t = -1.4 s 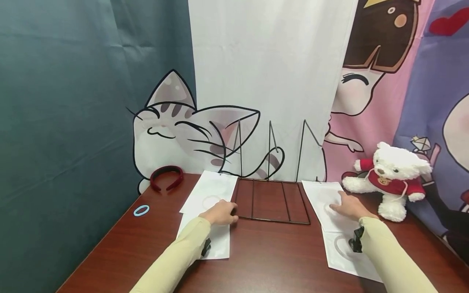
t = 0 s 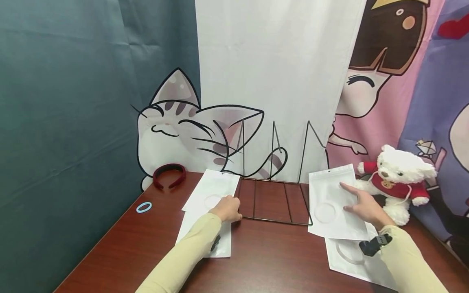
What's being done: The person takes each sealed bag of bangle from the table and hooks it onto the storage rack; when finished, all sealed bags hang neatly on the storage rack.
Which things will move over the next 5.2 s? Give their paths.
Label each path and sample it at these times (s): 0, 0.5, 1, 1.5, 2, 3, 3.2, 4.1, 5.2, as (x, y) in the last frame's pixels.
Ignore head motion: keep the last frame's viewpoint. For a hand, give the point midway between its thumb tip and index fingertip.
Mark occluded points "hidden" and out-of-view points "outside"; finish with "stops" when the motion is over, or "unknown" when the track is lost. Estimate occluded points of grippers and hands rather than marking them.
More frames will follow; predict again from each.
white sealed bag with pale pink bangle: (335, 202) (334, 195) (331, 196) (328, 200) (336, 191) (327, 179) (322, 174) (310, 156) (312, 151)
right hand: (343, 198) (341, 190) (338, 194) (339, 199) (345, 188) (335, 173) (330, 168) (320, 167) (350, 211)

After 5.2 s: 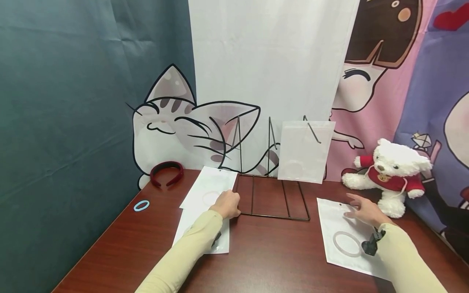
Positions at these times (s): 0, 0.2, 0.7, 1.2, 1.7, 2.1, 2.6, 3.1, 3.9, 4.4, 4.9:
white sealed bag with mauve bangle: (350, 236) (350, 236) (353, 238) (349, 236) (335, 228) (317, 216) (295, 203) (281, 189) (275, 172) (273, 152) (269, 152)
right hand: (347, 205) (353, 209) (354, 216) (351, 211) (333, 194) (320, 186) (300, 179) (287, 166) (281, 152) (283, 150) (284, 157)

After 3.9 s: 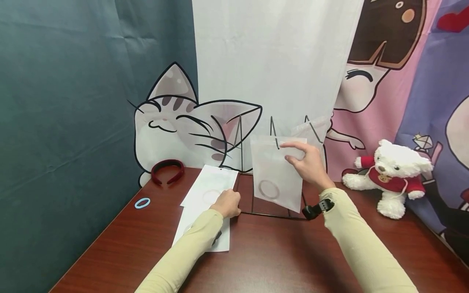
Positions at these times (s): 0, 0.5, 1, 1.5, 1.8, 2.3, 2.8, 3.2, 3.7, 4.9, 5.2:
white sealed bag with mauve bangle: (278, 172) (275, 151) stops
white sealed bag with light pink bangle: (210, 188) (210, 188) (210, 188) (210, 188) (210, 188) (210, 188) (210, 188) (209, 192) (212, 201) (246, 202) (239, 189)
left hand: (236, 210) (236, 210) (236, 210) (237, 210) (228, 201) (200, 195) (196, 196) (193, 196) (197, 203) (215, 208) (210, 202)
right hand: (283, 151) (285, 149) (286, 157) (281, 195) (286, 208) (289, 212) stops

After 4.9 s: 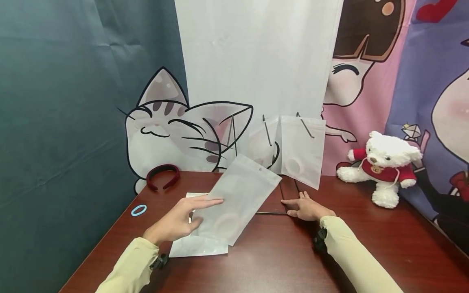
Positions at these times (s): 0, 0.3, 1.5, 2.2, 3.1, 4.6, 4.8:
white sealed bag with light pink bangle: (236, 199) (228, 187) (223, 168) (229, 154) (230, 147) (232, 142) (232, 142)
white sealed bag with white bangle: (200, 242) (200, 242) (200, 242) (200, 242) (200, 242) (205, 218) (206, 222)
left hand: (209, 209) (203, 203) (210, 184) (220, 161) (213, 173) (192, 196) (195, 197)

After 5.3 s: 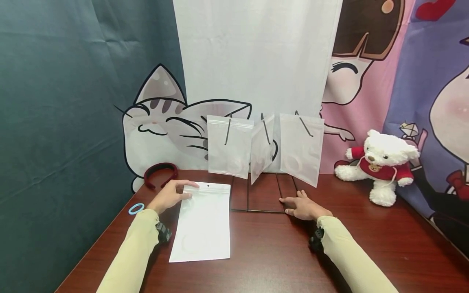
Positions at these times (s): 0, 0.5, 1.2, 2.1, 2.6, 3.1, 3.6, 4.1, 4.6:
white sealed bag with white bangle: (203, 221) (206, 217) (226, 197) (228, 180) (227, 179) (227, 174) (233, 165) (232, 156) (232, 152)
left hand: (193, 192) (196, 184) (209, 171) (209, 155) (209, 153) (210, 150) (212, 149) (215, 144) (219, 143)

